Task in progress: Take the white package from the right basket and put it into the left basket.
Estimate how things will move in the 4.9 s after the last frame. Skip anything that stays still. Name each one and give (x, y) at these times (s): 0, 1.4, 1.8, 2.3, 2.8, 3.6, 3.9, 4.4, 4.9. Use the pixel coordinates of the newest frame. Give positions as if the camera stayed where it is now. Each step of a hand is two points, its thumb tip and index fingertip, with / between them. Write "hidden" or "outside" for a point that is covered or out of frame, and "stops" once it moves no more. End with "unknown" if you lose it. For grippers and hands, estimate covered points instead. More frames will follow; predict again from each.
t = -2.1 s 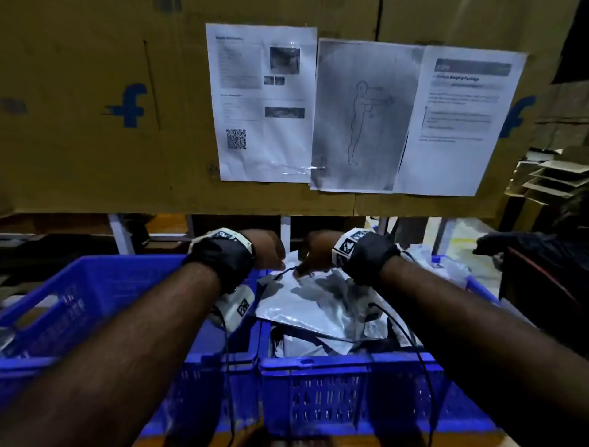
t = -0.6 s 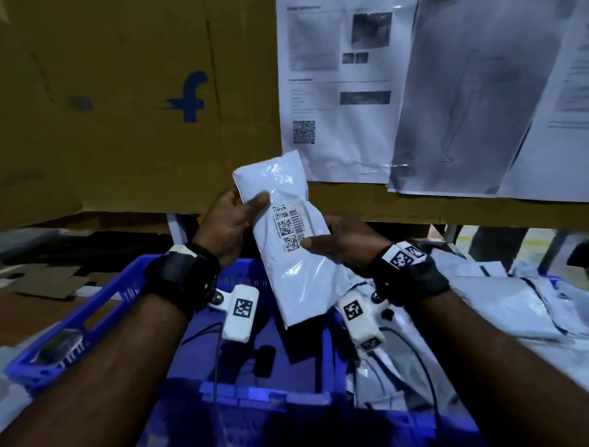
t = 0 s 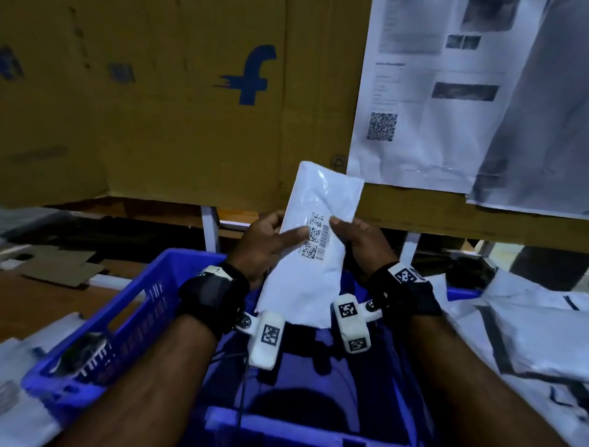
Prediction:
white package with barcode label: (310, 244) (306, 228) (308, 227) (313, 226) (316, 267) (290, 238) (305, 235) (308, 250) (311, 249)
left hand: (306, 229)/(305, 219) (256, 227)/(258, 217) (247, 223)/(258, 214) (249, 224)/(260, 215) (301, 266)/(290, 236) (263, 227)/(259, 215) (251, 233)/(250, 213) (258, 231)/(262, 228) (241, 221)/(253, 229)
right hand: (325, 221)/(318, 220) (347, 221)/(334, 217) (353, 218)/(338, 215) (355, 218)/(338, 215) (326, 244)/(323, 228) (327, 251)/(322, 239) (349, 231)/(347, 230) (357, 227)/(355, 234) (365, 220)/(362, 244)

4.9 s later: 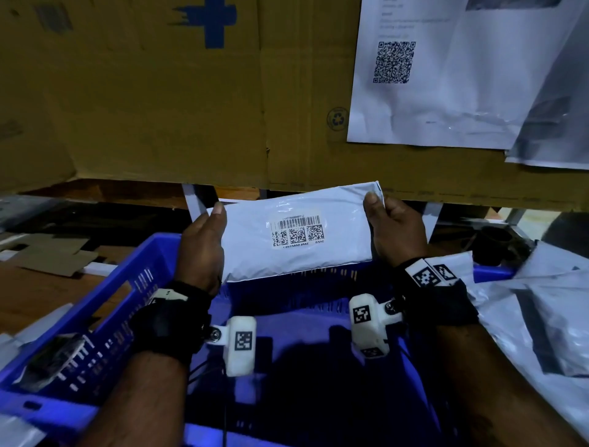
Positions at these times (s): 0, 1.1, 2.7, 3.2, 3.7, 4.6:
white package with barcode label: (299, 232) (294, 217) hidden hidden (182, 340) (182, 340)
left hand: (219, 200)/(236, 209) (216, 219)/(218, 216) (142, 267)/(142, 272) (138, 266)/(138, 272) (154, 250)/(149, 256) (389, 238)/(387, 241)
right hand: (369, 192)/(366, 221) (354, 198)/(349, 199) unknown

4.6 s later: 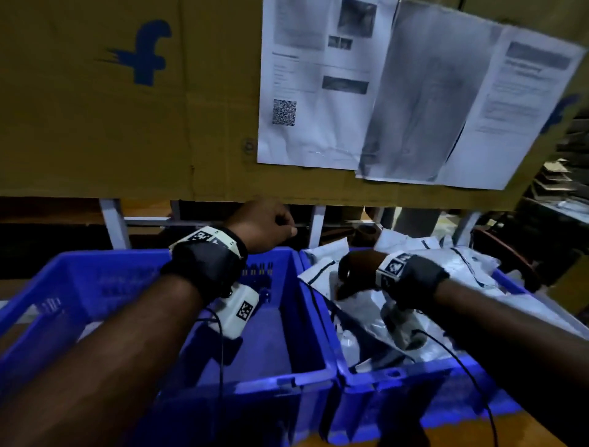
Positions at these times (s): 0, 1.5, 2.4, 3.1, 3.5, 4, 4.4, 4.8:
white package with black stripe: hidden (222, 203) (222, 244) (230, 253) (236, 256) (239, 249) (236, 248) (240, 240)
left hand: (295, 227)/(294, 230) (191, 240)/(201, 221) (196, 242)/(187, 219) (196, 246)/(214, 244) (232, 246)/(216, 238) (224, 255)/(223, 213) (228, 247)/(223, 219) (228, 241)/(237, 227)
right hand: (336, 297)/(349, 288) (240, 228)/(238, 222) (235, 249)/(237, 224) (267, 232)/(263, 227) (247, 239)/(246, 227) (261, 227)/(259, 227) (245, 241)/(242, 234) (242, 245)/(234, 231)

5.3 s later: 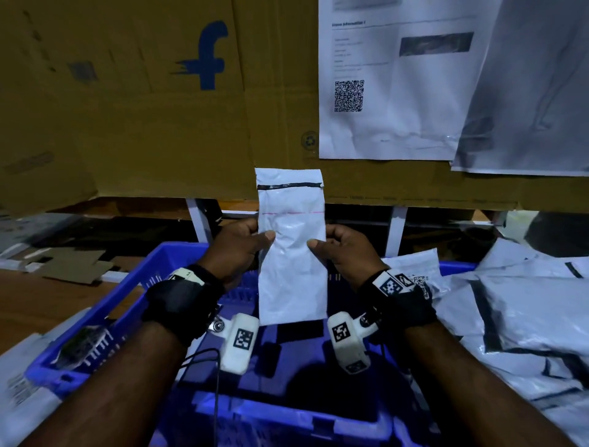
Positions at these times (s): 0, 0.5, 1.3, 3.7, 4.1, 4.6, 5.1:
white package with black stripe: (292, 246) (291, 236) (223, 280) (202, 311) stops
left hand: (274, 233)/(284, 222) (268, 233)/(267, 245) (224, 266)/(225, 264) (196, 262)/(195, 269) (229, 254)/(229, 259) (371, 243)/(372, 248) (401, 252)/(403, 255)
right hand: (307, 243)/(308, 237) (310, 248)/(314, 245) (259, 269)/(262, 265) (207, 306)/(213, 309) (251, 248)/(258, 255) (451, 266)/(462, 251) (496, 337)/(494, 298)

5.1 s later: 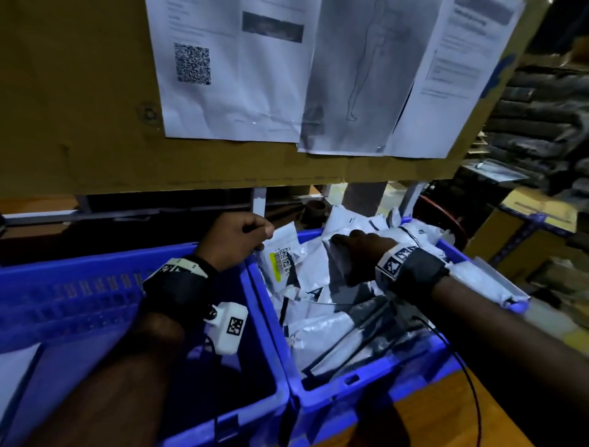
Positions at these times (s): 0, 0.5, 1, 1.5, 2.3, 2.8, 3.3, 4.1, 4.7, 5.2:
white package with barcode label: (329, 267) (314, 210) (257, 223) (247, 218) (245, 200) (243, 217) (206, 178) (234, 188) (235, 194) (235, 211)
left hand: (268, 230)/(270, 232) (279, 213)/(280, 205) (250, 233)/(252, 214) (237, 232)/(239, 207) (204, 211)/(199, 195) (222, 231)/(222, 209) (210, 194)/(205, 173) (174, 191)/(174, 172) (174, 204)/(178, 176) (186, 207)/(177, 186)
right hand: (342, 282)/(337, 253) (328, 142)/(327, 145) (288, 174)/(280, 178) (266, 174)/(265, 172) (292, 170)/(286, 171) (282, 171)/(281, 172) (262, 208)/(246, 197) (277, 201)/(267, 183) (283, 189)/(266, 180) (273, 196)/(265, 186)

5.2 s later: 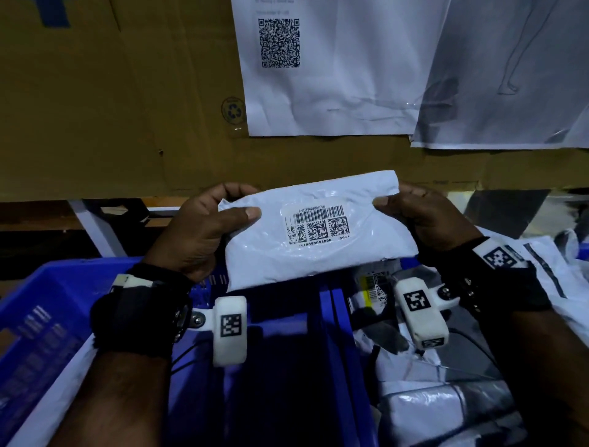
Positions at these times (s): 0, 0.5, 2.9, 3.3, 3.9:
white package with barcode label: (316, 229) (291, 222) hidden (45, 396) (45, 396)
left hand: (264, 216)/(257, 192) (240, 223)/(231, 215) (101, 310)/(92, 318) (101, 295)/(105, 290) (280, 253)/(279, 254)
right hand: (370, 208)/(362, 193) (348, 189)/(339, 180) unknown

